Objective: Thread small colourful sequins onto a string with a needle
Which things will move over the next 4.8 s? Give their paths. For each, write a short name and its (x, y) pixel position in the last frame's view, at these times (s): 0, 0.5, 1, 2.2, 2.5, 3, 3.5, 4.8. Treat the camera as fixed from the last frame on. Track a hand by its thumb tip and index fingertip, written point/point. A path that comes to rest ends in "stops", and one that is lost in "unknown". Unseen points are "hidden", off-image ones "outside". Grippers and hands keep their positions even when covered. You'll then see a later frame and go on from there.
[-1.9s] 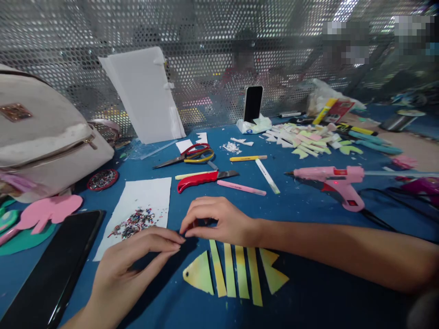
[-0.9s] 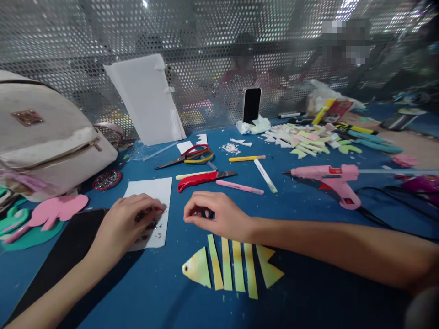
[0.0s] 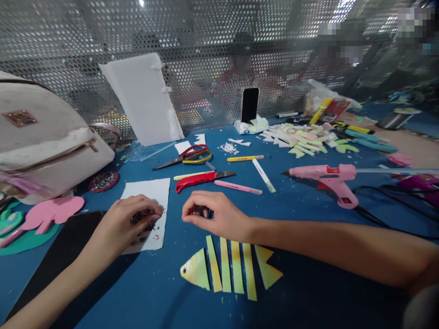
thin beaded string with needle: (204, 213) (208, 206) (208, 207) (185, 236) (185, 236) (185, 236) (185, 238) (192, 228)
left hand: (158, 213)/(160, 217) (162, 212)/(159, 218) (154, 210)/(150, 214) (168, 238)/(159, 232) (167, 238)/(159, 232) (164, 240)/(159, 233) (163, 242)/(161, 234) (175, 243)/(170, 235)
right hand: (184, 217)/(186, 220) (200, 179)/(201, 183) (199, 180)/(200, 184) (194, 232)/(201, 235) (194, 232)/(200, 234) (193, 232)/(201, 235) (193, 234)/(200, 236) (182, 237)/(187, 237)

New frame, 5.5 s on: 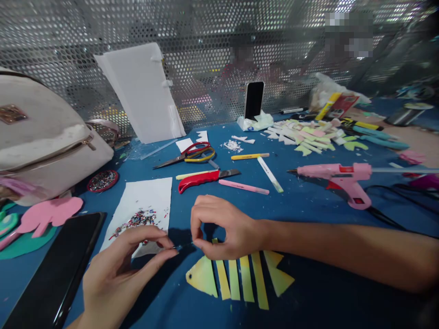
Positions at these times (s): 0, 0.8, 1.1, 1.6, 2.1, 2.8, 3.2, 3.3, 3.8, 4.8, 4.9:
thin beaded string with needle: (192, 243) (191, 243) (201, 232) (214, 223) (209, 232) (204, 238) stops
left hand: (168, 249)/(163, 237) (171, 252)/(167, 239) (181, 242)/(182, 245) (192, 201)/(200, 195) (187, 197)/(193, 190) (188, 196)/(196, 191) (189, 195)/(197, 187) (186, 195)/(192, 183) (164, 202)/(166, 203) (167, 208)/(164, 215) (164, 202)/(163, 208)
right hand: (197, 240)/(201, 243) (195, 241)/(200, 244) (192, 239)/(196, 240) (204, 198)/(195, 203) (193, 213)/(194, 213) (188, 220)/(192, 218) (190, 212)/(190, 214) stops

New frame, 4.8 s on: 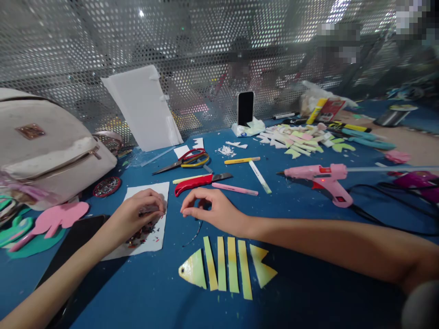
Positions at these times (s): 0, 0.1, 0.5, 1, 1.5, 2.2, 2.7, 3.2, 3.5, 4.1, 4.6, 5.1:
thin beaded string with needle: (196, 234) (196, 234) (195, 235) (187, 228) (188, 227) (188, 230) (187, 231) (187, 231) (184, 230) (186, 230) (186, 230) (185, 233)
left hand: (163, 209)/(161, 216) (160, 204)/(160, 209) (178, 229)/(176, 233) (175, 233)/(174, 236) (175, 232)/(172, 238) (173, 233)/(175, 238) (175, 233)/(177, 237) (175, 234)/(176, 236) (174, 232)/(175, 237) (175, 234)/(173, 235) (175, 234)/(173, 235) (174, 235)/(174, 238)
right hand: (181, 211)/(183, 213) (182, 211)/(183, 213) (186, 216)/(189, 220) (195, 227)/(200, 228) (196, 227)/(201, 228) (195, 230)/(200, 232) (188, 229)/(194, 233) (188, 229)/(193, 232) (190, 228)/(196, 230) (196, 228)/(201, 231) (195, 229)/(199, 232) (193, 232)/(198, 236)

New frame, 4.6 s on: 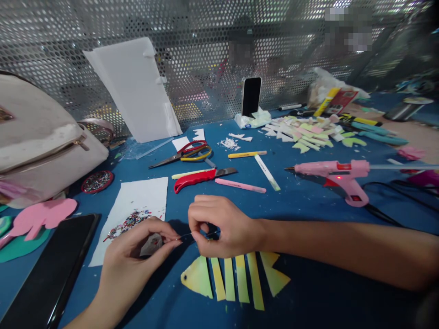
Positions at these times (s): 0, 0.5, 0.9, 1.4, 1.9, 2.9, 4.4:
thin beaded string with needle: (189, 234) (189, 238) (188, 240) (194, 235) (202, 241) (200, 236) (202, 229)
left hand: (176, 238)/(174, 239) (176, 239)/(175, 243) (174, 239)/(178, 243) (176, 239)/(184, 245) (167, 223)/(181, 221) (161, 209)/(163, 212) (161, 208)/(162, 210)
right hand: (199, 232)/(205, 237) (197, 236)/(203, 241) (196, 239)/(203, 242) (191, 236)/(194, 242) (187, 215)/(178, 221) (184, 212)/(186, 215) (188, 196)/(190, 199)

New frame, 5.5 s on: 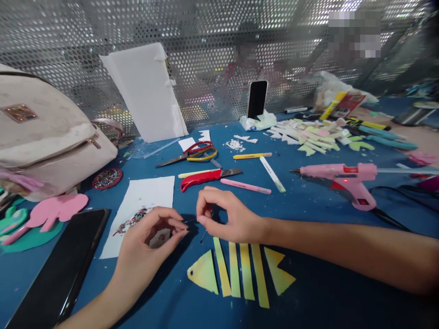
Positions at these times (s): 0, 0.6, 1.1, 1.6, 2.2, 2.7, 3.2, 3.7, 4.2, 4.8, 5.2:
thin beaded string with needle: (204, 234) (196, 228) (196, 228) (196, 226) (196, 226) (197, 227) (197, 229) (198, 231) (198, 233) (198, 235) (205, 233)
right hand: (201, 220)/(206, 222) (204, 226)/(212, 229) (205, 226)/(212, 229) (206, 225)/(213, 227) (208, 226)/(212, 228) (208, 227)/(212, 229) (209, 227)/(214, 231) (207, 228)/(212, 233) (207, 230)/(209, 235) (205, 231)/(209, 236) (201, 232)/(205, 236)

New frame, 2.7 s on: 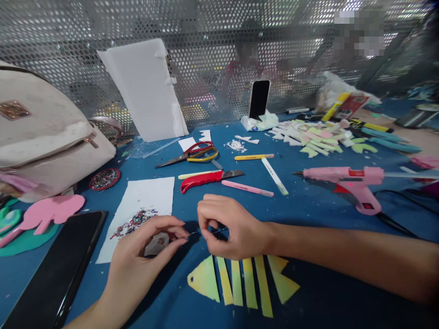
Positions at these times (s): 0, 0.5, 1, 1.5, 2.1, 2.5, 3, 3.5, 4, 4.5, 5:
thin beaded string with needle: (198, 232) (198, 234) (199, 236) (199, 238) (199, 240) (206, 238) (209, 234) (211, 236) (210, 235) (209, 243) (197, 227)
left hand: (180, 236)/(181, 228) (179, 236)/(179, 228) (180, 234)/(180, 225) (179, 236)/(180, 225) (179, 240)/(180, 227) (178, 239)/(178, 228) (157, 215)/(157, 215) (149, 232)/(148, 239) (154, 229)/(150, 237) (179, 228)/(177, 237) (177, 223)/(175, 234)
right hand: (210, 231)/(214, 234) (210, 232)/(216, 236) (208, 233)/(214, 238) (209, 235)/(210, 241) (206, 236)/(210, 241) (202, 237)/(206, 242) (193, 222)/(191, 226) (193, 221)/(195, 220) (192, 217)/(198, 216) (200, 226)/(206, 230) (203, 224)/(213, 231)

